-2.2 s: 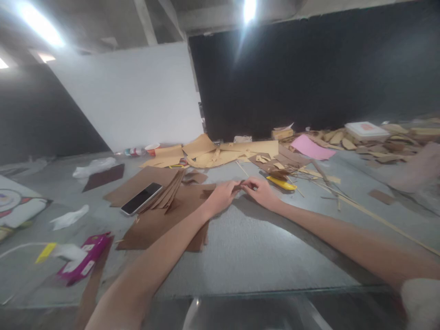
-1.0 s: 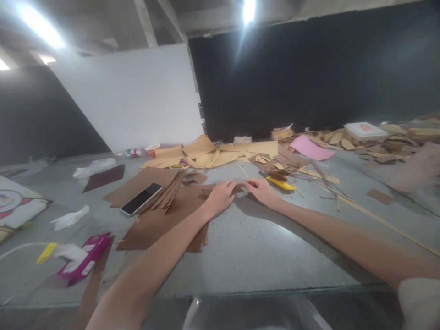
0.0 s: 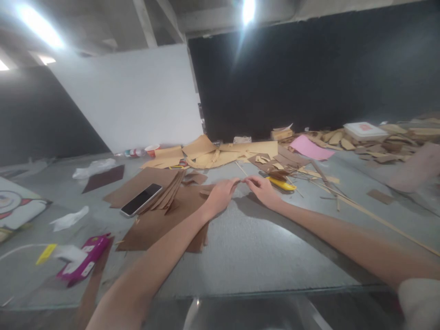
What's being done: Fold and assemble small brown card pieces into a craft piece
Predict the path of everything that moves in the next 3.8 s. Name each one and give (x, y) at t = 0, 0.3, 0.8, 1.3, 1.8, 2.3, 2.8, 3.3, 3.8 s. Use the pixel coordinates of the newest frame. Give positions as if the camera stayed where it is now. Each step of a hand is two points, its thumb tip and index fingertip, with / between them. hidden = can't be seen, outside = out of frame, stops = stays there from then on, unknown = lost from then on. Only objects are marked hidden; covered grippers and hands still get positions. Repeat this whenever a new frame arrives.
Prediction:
right hand: (246, 181)/(243, 185) (244, 185)/(241, 185) (242, 186)/(240, 187) (243, 184)/(241, 186) (241, 184)/(241, 188) (242, 184)/(241, 187) (242, 187)/(241, 188) stops

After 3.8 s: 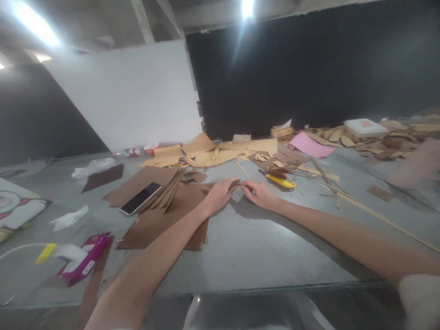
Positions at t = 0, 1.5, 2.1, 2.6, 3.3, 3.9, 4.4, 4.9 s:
folded brown card strip: (237, 183) hidden (242, 164) stops
small brown card piece: (195, 176) (198, 179) (228, 184) (227, 178) (230, 183) (232, 188) (232, 187) (235, 187)
left hand: (236, 186)/(239, 180) (214, 183)/(211, 172) (228, 186)/(233, 182) (229, 176)/(227, 175) (230, 177)/(228, 181) (232, 181)/(231, 190) (235, 186)/(232, 191) (236, 185)/(233, 192)

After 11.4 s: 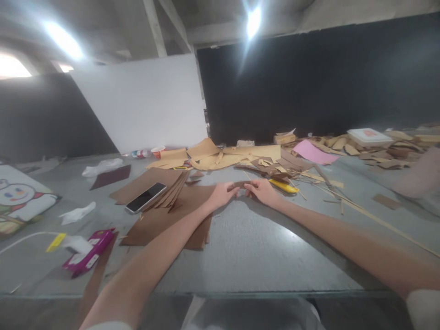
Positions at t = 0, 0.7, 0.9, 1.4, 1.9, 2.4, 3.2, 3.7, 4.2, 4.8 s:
left hand: (240, 189)/(236, 195) (236, 191)/(244, 185) (242, 198)/(249, 193) (239, 200)/(250, 194) (237, 200)/(247, 197) stops
right hand: (244, 185)/(247, 195) (248, 185)/(251, 190) (247, 188)/(248, 188) (243, 191)/(244, 196) (248, 190)/(254, 195) (253, 189)/(246, 189) (254, 190)/(249, 190) (254, 192)/(244, 192) (252, 194)/(245, 194) (250, 197)/(249, 197)

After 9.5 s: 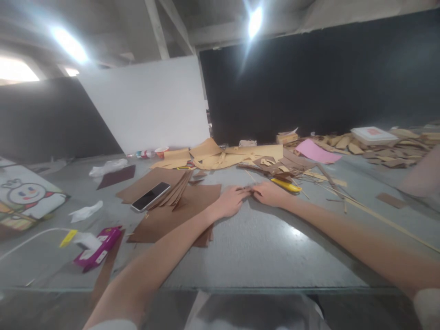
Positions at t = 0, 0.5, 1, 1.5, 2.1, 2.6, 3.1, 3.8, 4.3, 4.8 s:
left hand: (241, 200)/(254, 195) (240, 198)/(250, 191) (241, 198)/(250, 190) (241, 198)/(250, 190) (241, 198)/(250, 190) (241, 198)/(250, 191) (240, 198)/(248, 194) (237, 196)/(245, 193) (238, 197)/(245, 190) (240, 198)/(246, 196)

